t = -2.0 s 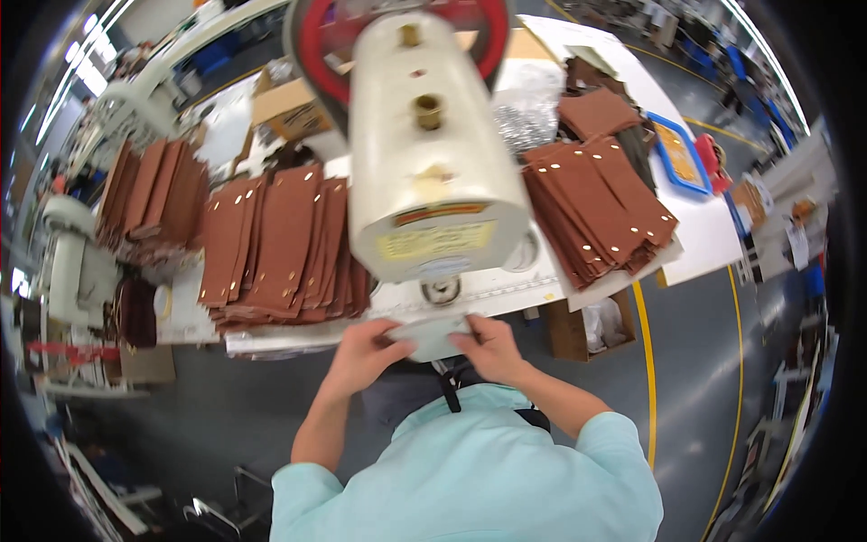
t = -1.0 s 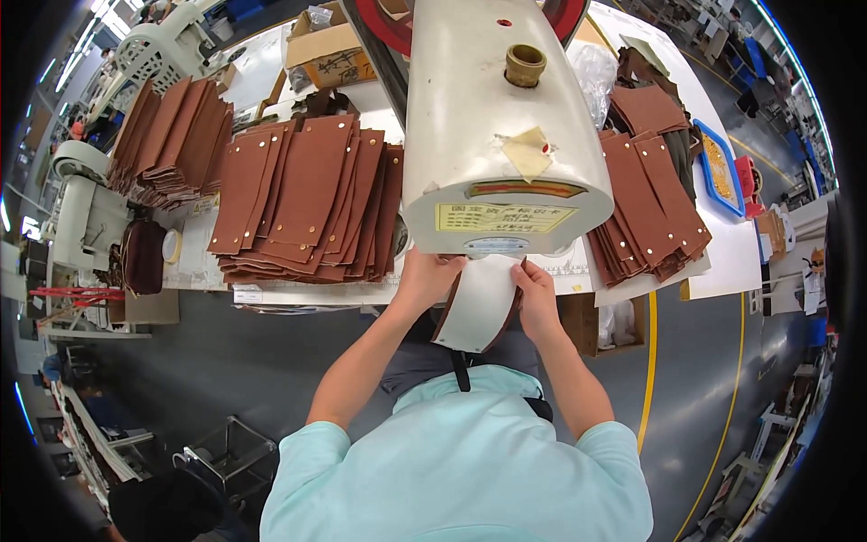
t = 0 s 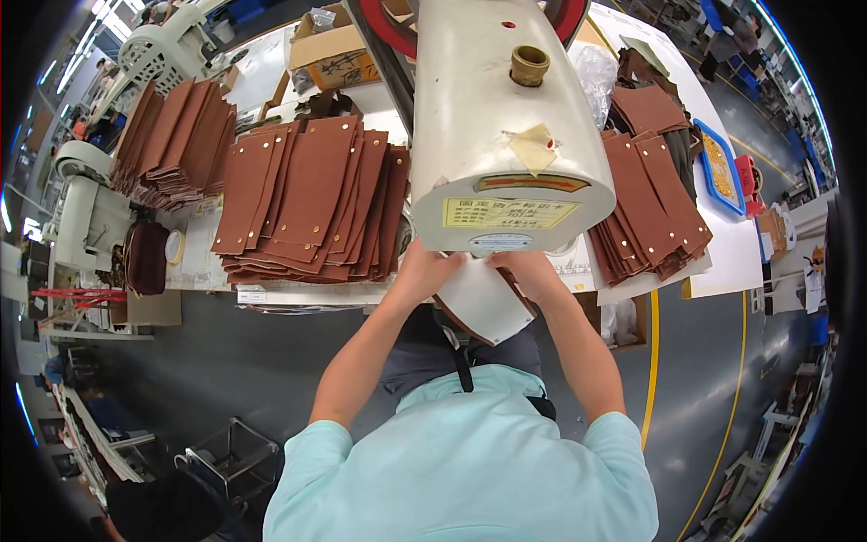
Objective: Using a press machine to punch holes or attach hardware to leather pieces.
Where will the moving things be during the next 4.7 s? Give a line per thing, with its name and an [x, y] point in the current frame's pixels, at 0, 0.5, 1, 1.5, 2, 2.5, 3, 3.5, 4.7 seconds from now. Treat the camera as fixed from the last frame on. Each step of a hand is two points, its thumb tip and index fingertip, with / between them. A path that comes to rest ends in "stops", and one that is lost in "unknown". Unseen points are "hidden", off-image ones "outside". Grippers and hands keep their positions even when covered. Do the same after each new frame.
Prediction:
brown leather panel with white backing: [484, 298] [472, 311] [451, 313] [459, 308] [486, 312] [483, 297] [482, 292] [592, 306] [670, 191]
brown leather panel with white backing: [318, 182] [318, 182] [318, 182] [318, 182] [318, 182] [318, 182] [318, 182] [318, 182] [391, 356]
left hand: [461, 255]/[463, 237] [405, 288]/[395, 256] [452, 289]/[456, 264] [464, 265]/[462, 260] [458, 291]/[450, 272] [465, 267]/[463, 248] [463, 258]/[462, 240] [334, 241]/[318, 218] [403, 382]/[395, 370]
right hand: [488, 262]/[486, 245] [534, 312]/[534, 305] [478, 258]/[475, 234] [485, 259]/[484, 236] [501, 276]/[500, 272] [481, 259]/[478, 234] [488, 258]/[486, 244] [611, 295]/[614, 287] [407, 369]/[392, 332]

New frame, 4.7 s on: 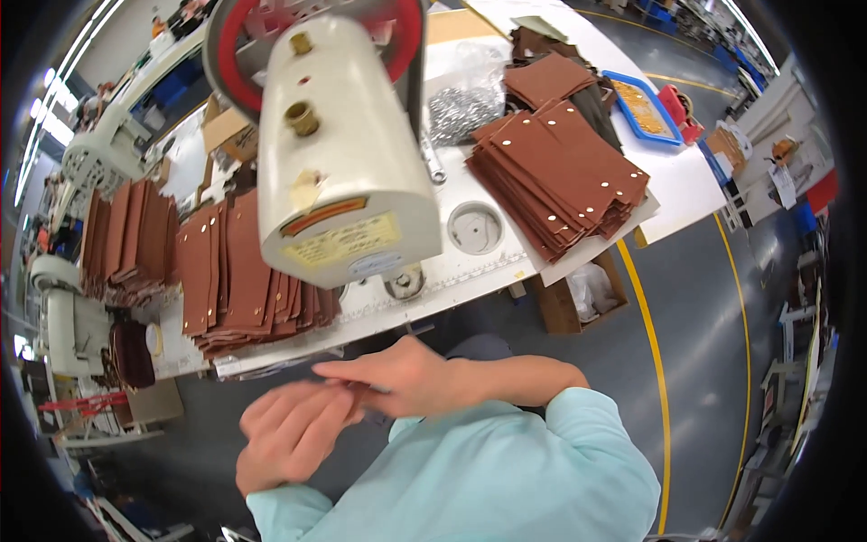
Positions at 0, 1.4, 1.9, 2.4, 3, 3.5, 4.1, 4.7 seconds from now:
brown leather panel with white backing: [347, 386] [448, 309] [435, 311] [436, 312] [437, 311] [423, 331] [418, 319] [436, 320]
left hand: [351, 405]/[334, 395] [405, 285]/[403, 272] [398, 289]/[397, 271] [402, 282]/[398, 261] [403, 280]/[403, 267] [354, 354]/[346, 328] [405, 292]/[405, 275] [401, 314]/[380, 286]
right hand: [359, 395]/[328, 363] [458, 262]/[455, 268] [422, 274]/[419, 256] [426, 277]/[418, 257] [426, 279]/[423, 260] [465, 287]/[462, 281] [423, 277]/[414, 253] [435, 275]/[432, 261]

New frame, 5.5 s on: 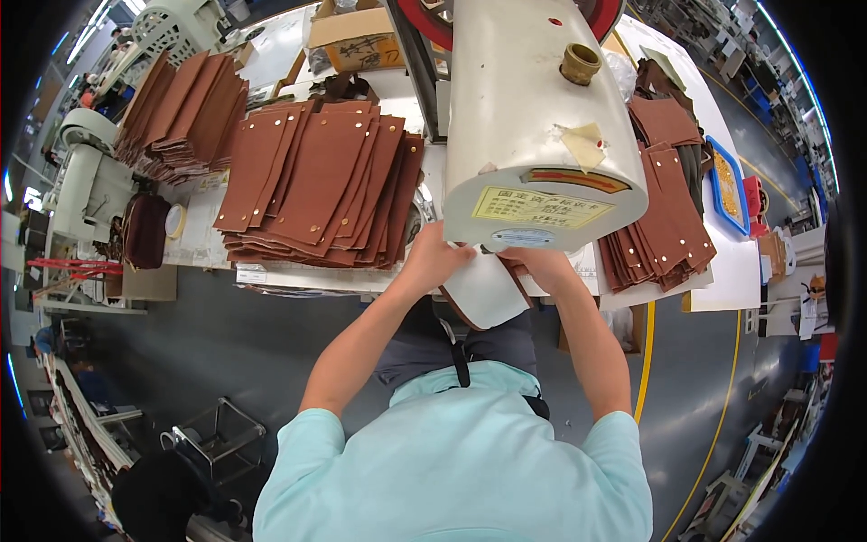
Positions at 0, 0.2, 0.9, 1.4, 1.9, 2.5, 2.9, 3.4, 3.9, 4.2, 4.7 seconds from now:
brown leather panel with white backing: [484, 289] [484, 297] [664, 200] [655, 215] stops
brown leather panel with white backing: [329, 171] [329, 171] [325, 163] [256, 254] [431, 341] [498, 297] [498, 297] [500, 296] [492, 297] [495, 298] [476, 306]
left hand: [469, 249]/[469, 233] [466, 266]/[466, 245] [313, 222]/[308, 220] [156, 330]/[148, 312] [394, 326]/[399, 314] [478, 261]/[473, 238] [480, 256]/[480, 250] [475, 262]/[476, 248] [476, 258]/[478, 241] [475, 256]/[476, 240] [410, 286]/[408, 254]
right hand: [499, 252]/[498, 236] [508, 303]/[508, 292] [645, 216]/[653, 192] [501, 339]/[499, 329] [457, 350]/[437, 326] [526, 259]/[511, 257] [528, 254]/[516, 253] [525, 257]/[516, 252] [491, 255]/[491, 233] [496, 259]/[499, 242] [544, 300]/[544, 295]

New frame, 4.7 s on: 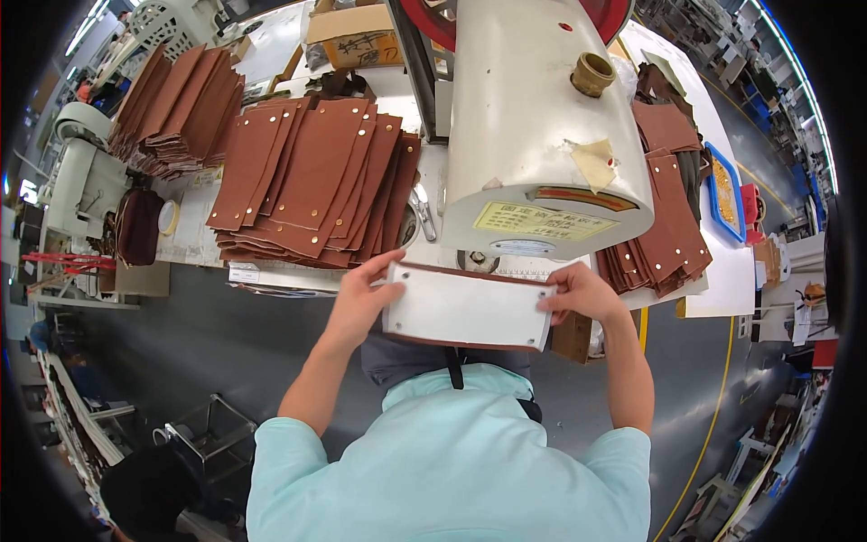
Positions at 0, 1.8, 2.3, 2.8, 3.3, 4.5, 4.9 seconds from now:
brown leather panel with white backing: [469, 308] [489, 295] [484, 297] [484, 298] [699, 261] [671, 211] [671, 211]
brown leather panel with white backing: [320, 169] [320, 169] [320, 169] [320, 169] [320, 169] [418, 335] [485, 316]
left hand: [402, 286]/[401, 254] [456, 278]/[451, 259] [468, 256]/[468, 239] [463, 261]/[464, 244] [319, 218]/[306, 200] [404, 351]/[405, 331] [468, 288]/[464, 271]
right hand: [538, 303]/[538, 297] [493, 258]/[494, 233] [487, 258]/[488, 229] [496, 275]/[493, 255] [719, 247]/[724, 237] [442, 337]/[428, 311] [512, 295]/[504, 296]

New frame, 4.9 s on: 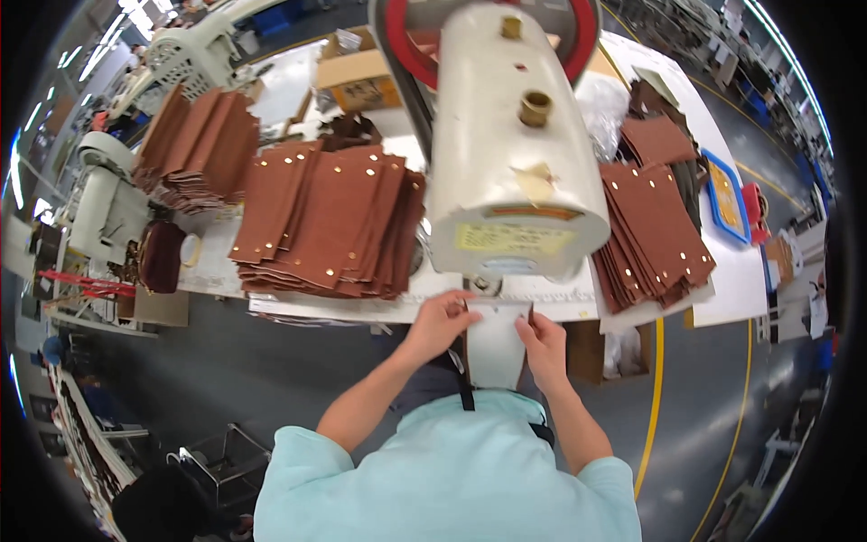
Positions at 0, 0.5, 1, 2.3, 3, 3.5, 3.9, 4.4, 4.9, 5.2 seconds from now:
brown leather panel with white backing: [496, 343] [502, 330] [500, 321] [492, 322] [490, 331] [461, 338] [475, 326] [495, 333] [498, 322] [498, 322]
left hand: [478, 317]/[475, 301] [482, 288]/[478, 278] [474, 283]/[475, 272] [472, 289]/[477, 275] [440, 300]/[435, 273] [457, 324]/[458, 307] [475, 292]/[473, 275] [469, 308]/[467, 303] [475, 289]/[475, 274] [475, 285]/[477, 269]
right hand: [521, 322]/[514, 323] [530, 292]/[518, 291] [526, 285]/[518, 287] [492, 283]/[489, 261] [541, 345]/[539, 335] [497, 284]/[495, 265] [497, 286]/[496, 261] [513, 303]/[510, 292] [495, 287]/[493, 263] [497, 286]/[494, 258]

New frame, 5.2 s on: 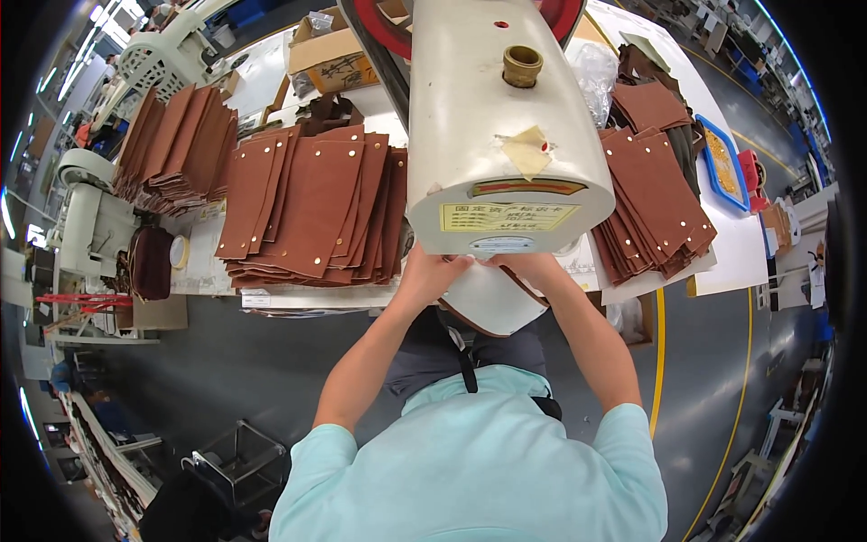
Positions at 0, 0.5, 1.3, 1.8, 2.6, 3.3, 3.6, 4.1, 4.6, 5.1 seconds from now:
brown leather panel with white backing: [493, 297] [511, 313] [678, 192] stops
brown leather panel with white backing: [318, 201] [318, 201] [318, 201] [384, 368] [503, 295] [502, 298] [503, 296] [489, 299] [490, 300] [478, 306]
left hand: [466, 260]/[466, 242] [454, 259]/[451, 251] [308, 266]/[307, 252] [277, 417]/[267, 400] [473, 261]/[476, 257] [471, 259]/[470, 248] [465, 263]/[467, 255] [470, 260]/[468, 235] [469, 253]/[464, 229] [401, 300]/[402, 279]
right hand: [489, 259]/[483, 230] [536, 321]/[537, 314] [632, 210]/[635, 202] [410, 390]/[411, 332] [522, 254]/[510, 257] [524, 257]/[514, 254] [524, 254]/[514, 250] [482, 259]/[482, 231] [500, 270]/[494, 245] [529, 285]/[529, 281]

